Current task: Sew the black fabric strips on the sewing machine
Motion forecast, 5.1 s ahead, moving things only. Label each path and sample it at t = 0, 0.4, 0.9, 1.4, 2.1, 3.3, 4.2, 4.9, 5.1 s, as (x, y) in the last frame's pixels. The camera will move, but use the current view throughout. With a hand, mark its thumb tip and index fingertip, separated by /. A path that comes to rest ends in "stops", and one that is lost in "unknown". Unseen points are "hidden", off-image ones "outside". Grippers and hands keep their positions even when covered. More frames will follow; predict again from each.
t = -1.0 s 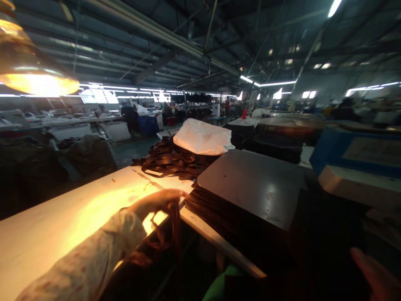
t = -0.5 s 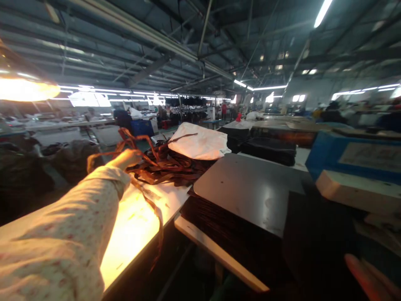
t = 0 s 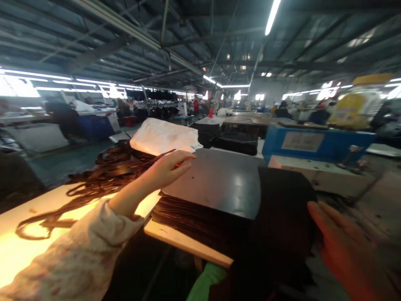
wide black fabric strip: (283, 226) (283, 234) (287, 236) (289, 237) (290, 233) (287, 230) (284, 224) (280, 213) (280, 211)
left hand: (189, 166)/(194, 159) (252, 186)/(256, 180) (271, 206)/(273, 200) (273, 205)/(275, 200) (274, 204)/(276, 199) (272, 202)/(275, 197) stops
right hand: (311, 209)/(297, 209) (286, 207)/(294, 221) (283, 198)/(286, 205) (280, 191)/(280, 194) (280, 189)/(279, 192) stops

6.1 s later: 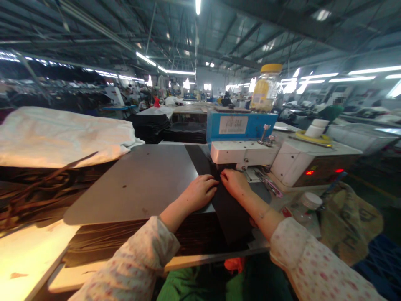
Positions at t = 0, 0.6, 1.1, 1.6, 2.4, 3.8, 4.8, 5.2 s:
wide black fabric strip: (220, 188) (211, 172) (203, 162) (198, 155) hidden (180, 173) (178, 195) (176, 243)
left hand: (216, 189)/(219, 184) (217, 191)/(219, 183) (209, 183)/(216, 179) (204, 175)/(210, 171) unknown
right hand: (222, 176)/(221, 177) (222, 176)/(221, 177) (222, 175)/(222, 178) (222, 174)/(222, 176) (228, 184)/(222, 181) (191, 199)/(186, 187) (200, 244)/(183, 246) outside

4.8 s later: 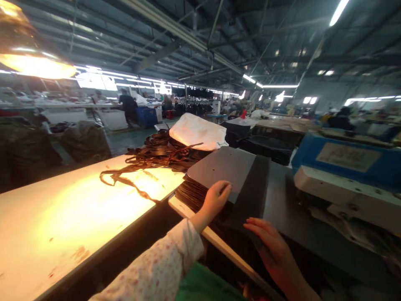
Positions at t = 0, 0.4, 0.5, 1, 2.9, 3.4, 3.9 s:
wide black fabric strip: (252, 192) (240, 223) (240, 224) (235, 239) hidden hidden hidden
stack of black fabric strips: (222, 224) (222, 224) (222, 224) (222, 224) (215, 214) (204, 216) (194, 217)
left hand: (230, 189)/(233, 190) (236, 286)/(241, 263) (240, 295)/(252, 289) (233, 266)/(240, 261) (198, 199)/(198, 196) (194, 229)/(194, 230) (196, 221)/(200, 222)
right hand: (259, 241)/(245, 230) outside unknown

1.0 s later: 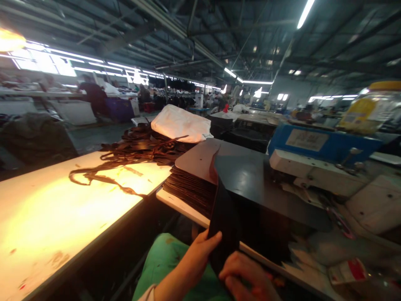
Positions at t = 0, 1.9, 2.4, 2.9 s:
stack of black fabric strips: (200, 194) (201, 197) (190, 199) (179, 201)
left hand: (223, 234)/(228, 230) (187, 188)/(186, 186) (184, 216)/(184, 217) (186, 208)/(190, 210)

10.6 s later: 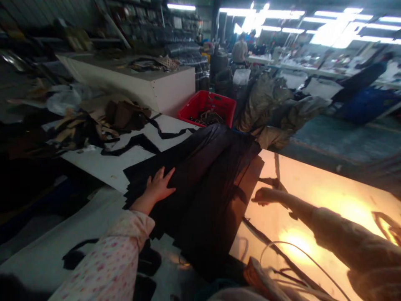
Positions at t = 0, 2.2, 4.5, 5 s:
narrow black fabric scrap: (133, 143) (126, 138) outside hidden
left hand: (173, 188)/(173, 169) (162, 128)/(163, 132) unknown

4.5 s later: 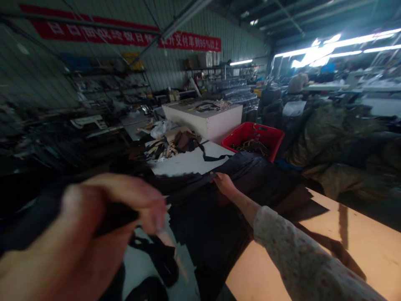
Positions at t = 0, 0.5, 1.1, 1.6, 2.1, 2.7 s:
stack of black fabric strips: (232, 209) (232, 209) (232, 209) (229, 176) (234, 182) (238, 190)
right hand: (213, 175)/(211, 183) (207, 187)/(209, 193) (210, 192)/(210, 194) (212, 151)/(210, 157) (197, 166)/(197, 173) (224, 171)/(226, 178)

